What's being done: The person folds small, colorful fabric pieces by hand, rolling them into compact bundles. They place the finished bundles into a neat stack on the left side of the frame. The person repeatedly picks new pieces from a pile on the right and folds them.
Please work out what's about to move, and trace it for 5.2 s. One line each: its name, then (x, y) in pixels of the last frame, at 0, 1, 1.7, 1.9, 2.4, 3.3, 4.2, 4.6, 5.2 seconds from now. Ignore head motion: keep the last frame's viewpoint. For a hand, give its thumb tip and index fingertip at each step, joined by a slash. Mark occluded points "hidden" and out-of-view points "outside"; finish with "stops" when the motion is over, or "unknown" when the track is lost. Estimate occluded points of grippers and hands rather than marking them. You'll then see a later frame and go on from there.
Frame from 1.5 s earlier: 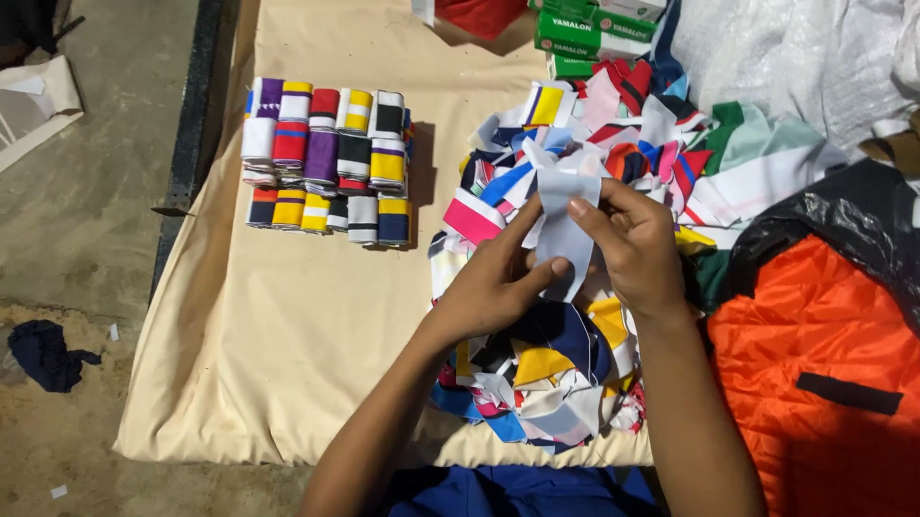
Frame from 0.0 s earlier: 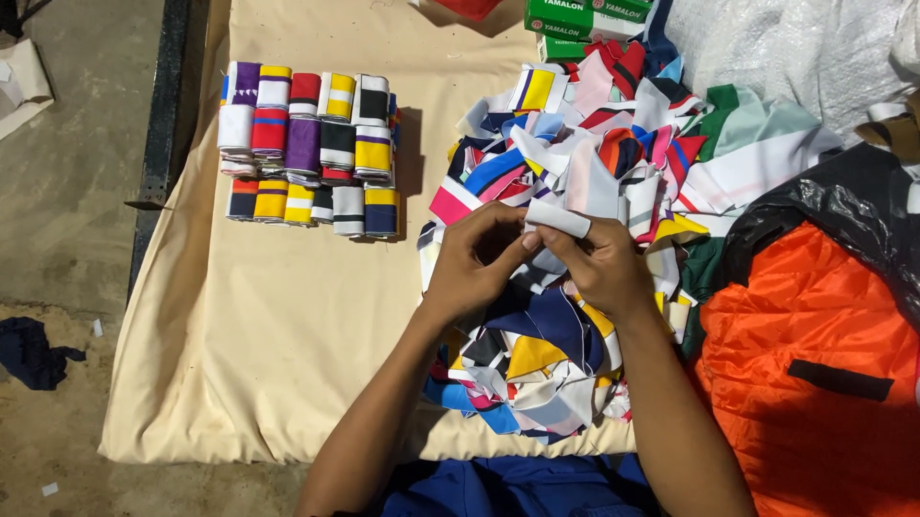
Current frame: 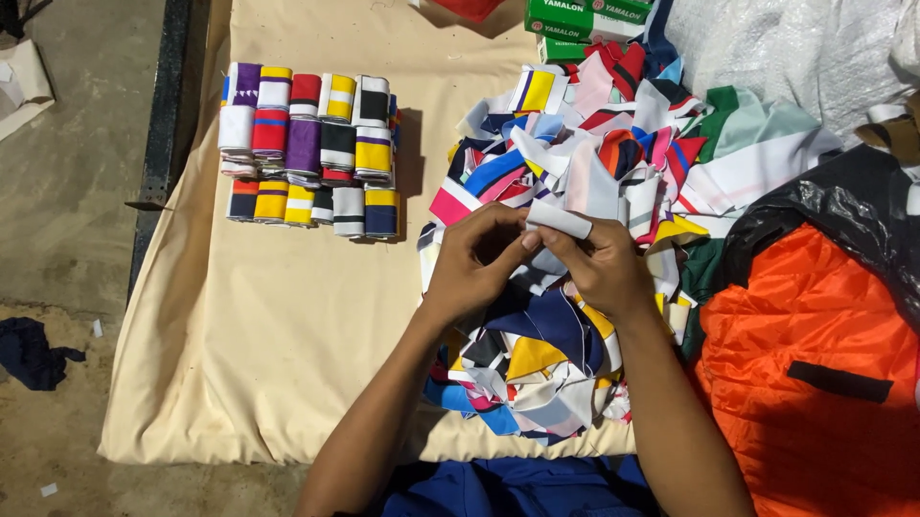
navy and white fabric strip: (558, 220) (535, 234) (533, 235) (534, 233) (534, 231) (534, 224) (527, 235) (527, 221) (532, 226)
left hand: (542, 236)/(539, 222) (523, 220)/(523, 212) (516, 212)/(522, 216) (521, 211)/(523, 211) (519, 214)/(521, 208) (518, 216)/(518, 214) (495, 226)/(518, 213) (514, 224)/(512, 186) (516, 233)/(518, 217)
right hand: (546, 234)/(534, 228) (551, 227)/(527, 208) (541, 220)/(527, 227) (536, 221)/(525, 229) (532, 230)/(528, 228) (543, 234)/(535, 227) (560, 235)/(542, 224) (539, 232)/(534, 218) (540, 233)/(541, 215)

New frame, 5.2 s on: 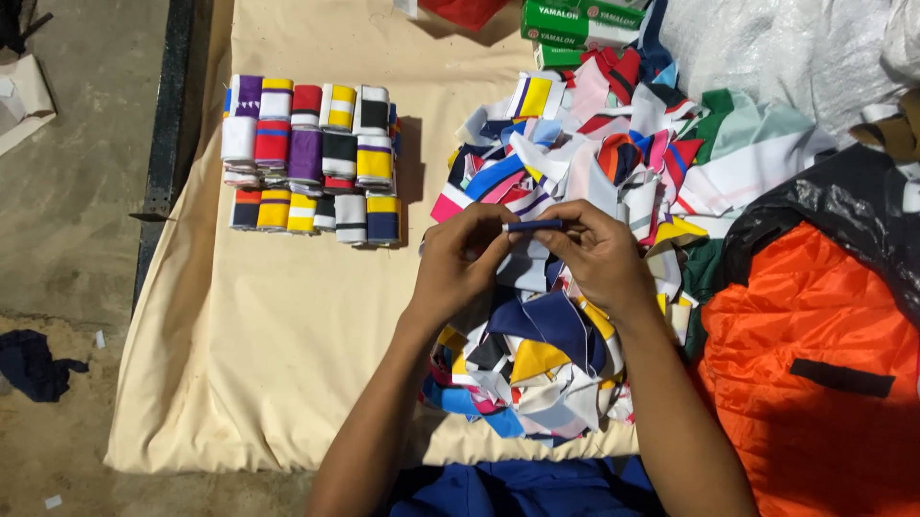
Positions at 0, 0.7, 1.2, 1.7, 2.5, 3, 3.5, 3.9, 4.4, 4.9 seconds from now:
left hand: (517, 235)/(518, 219) (498, 235)/(523, 226) (520, 232)/(524, 208) (521, 230)/(522, 221) (527, 241)/(522, 223) (522, 234)/(520, 218) stops
right hand: (540, 234)/(541, 216) (554, 233)/(541, 228) (541, 234)/(535, 212) (540, 236)/(531, 225) (536, 231)/(529, 232) (540, 233)/(535, 226) (537, 239)/(534, 225) (547, 236)/(540, 219) (538, 237)/(535, 197) (542, 231)/(539, 217)

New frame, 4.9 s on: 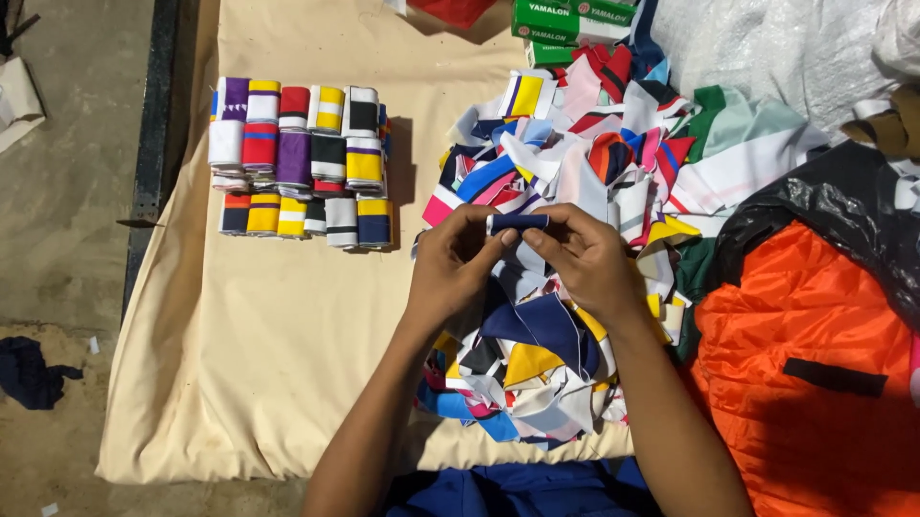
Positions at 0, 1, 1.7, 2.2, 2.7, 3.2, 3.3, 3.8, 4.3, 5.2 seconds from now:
navy and white fabric strip: (517, 223) (521, 228) (523, 245) (518, 229) (517, 233) (522, 228) (521, 228) (520, 244) (522, 227) (504, 238)
left hand: (510, 234)/(504, 218) (508, 232)/(507, 220) (487, 236)/(514, 226) (515, 238)/(510, 205) (510, 231)/(512, 223) (515, 240)/(512, 227) (514, 238)/(513, 225) (483, 227)/(511, 210) (509, 235)/(502, 201) (515, 238)/(506, 208)
right hand: (533, 235)/(529, 221) (530, 238)/(524, 227) (553, 235)/(539, 225) (529, 236)/(528, 216) (530, 234)/(525, 222) (530, 235)/(529, 228) (530, 238)/(530, 228) (545, 238)/(533, 226) (532, 235)/(526, 222) (526, 242)/(512, 237)

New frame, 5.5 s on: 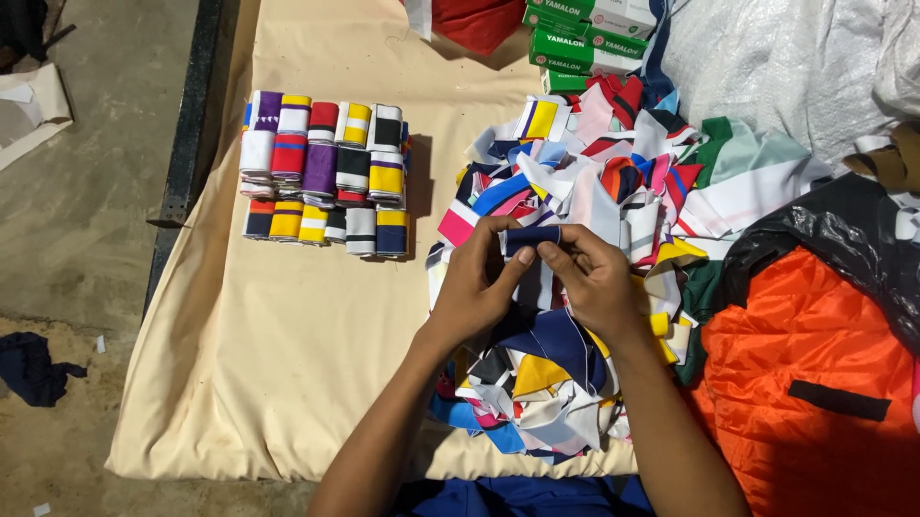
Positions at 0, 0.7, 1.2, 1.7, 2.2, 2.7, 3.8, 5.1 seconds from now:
left hand: (529, 247)/(522, 226) (515, 240)/(520, 207) (515, 232)/(515, 221) (520, 240)/(523, 226) (514, 244)/(519, 214) (523, 239)/(516, 205) (529, 246)/(525, 230) (491, 234)/(514, 219)
right hand: (549, 245)/(537, 239) (564, 259)/(546, 234) (531, 250)/(526, 208) (543, 248)/(542, 228) (553, 245)/(549, 231) (559, 250)/(547, 218) (546, 243)/(541, 230) (558, 247)/(545, 232)

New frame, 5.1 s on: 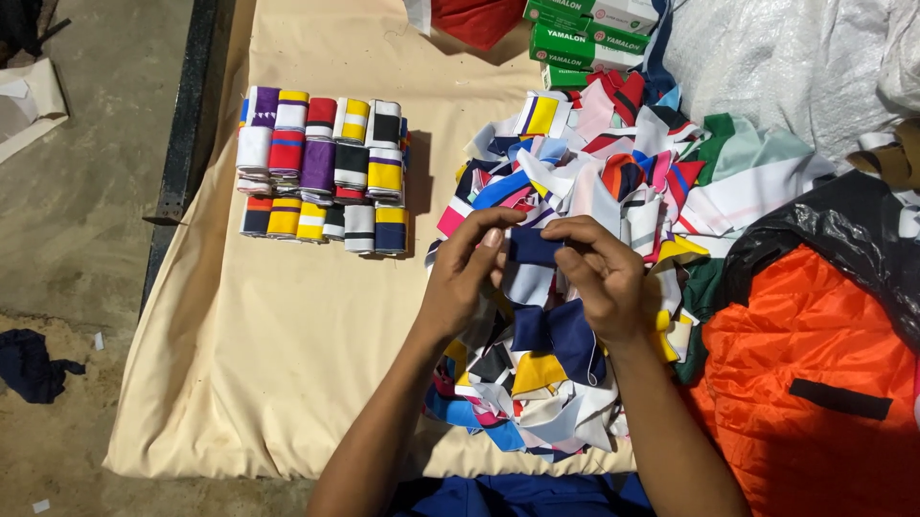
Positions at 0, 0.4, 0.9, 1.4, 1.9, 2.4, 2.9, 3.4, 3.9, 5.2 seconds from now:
navy and white fabric strip: (533, 247) (535, 235) (546, 234) (659, 145) (590, 200) (554, 223) (542, 233) (534, 237) stops
left hand: (493, 235)/(516, 220) (528, 241)/(519, 211) (553, 272)/(539, 253) (570, 367)/(570, 384) (528, 252)/(526, 216) (543, 231)/(547, 209) (533, 233)/(540, 217) (524, 235)/(532, 223) (521, 239)/(528, 219) (524, 246)/(526, 229)
right hand: (561, 249)/(548, 234) (548, 249)/(541, 232) (559, 232)/(558, 223) (683, 146)/(696, 133) (610, 200)/(611, 182) (566, 233)/(561, 222) (552, 236)/(544, 232) (539, 240)/(535, 239) (545, 247)/(542, 231) (548, 240)/(539, 229)

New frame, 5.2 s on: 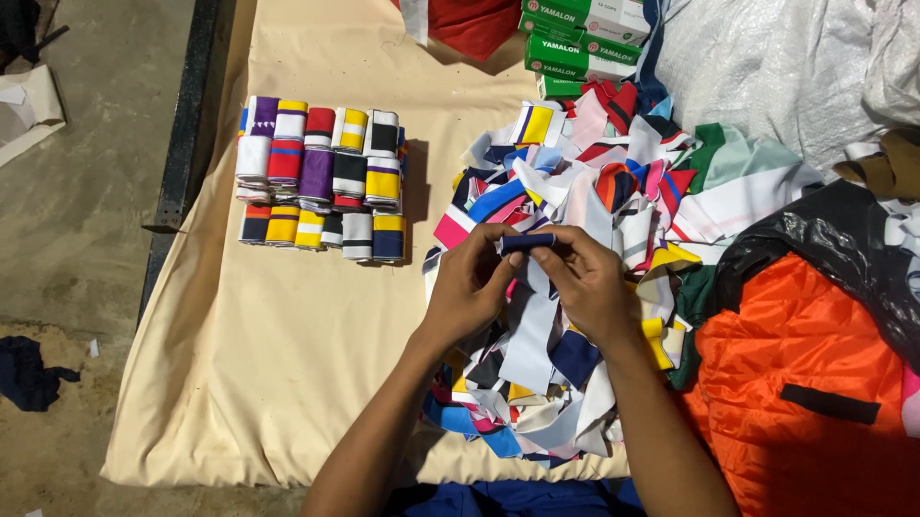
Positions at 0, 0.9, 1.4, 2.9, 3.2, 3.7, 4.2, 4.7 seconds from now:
left hand: (517, 254)/(519, 237) (513, 254)/(516, 226) (521, 250)/(523, 237) (520, 252)/(523, 235) (513, 252)/(518, 224) (511, 248)/(519, 220) (490, 230)/(520, 212) (525, 249)/(527, 237)
right hand: (541, 248)/(532, 237) (560, 259)/(534, 240) (541, 246)/(535, 235) (544, 251)/(540, 238) (544, 251)/(540, 235) (552, 259)/(541, 240) (547, 254)/(540, 239) (542, 248)/(534, 237)

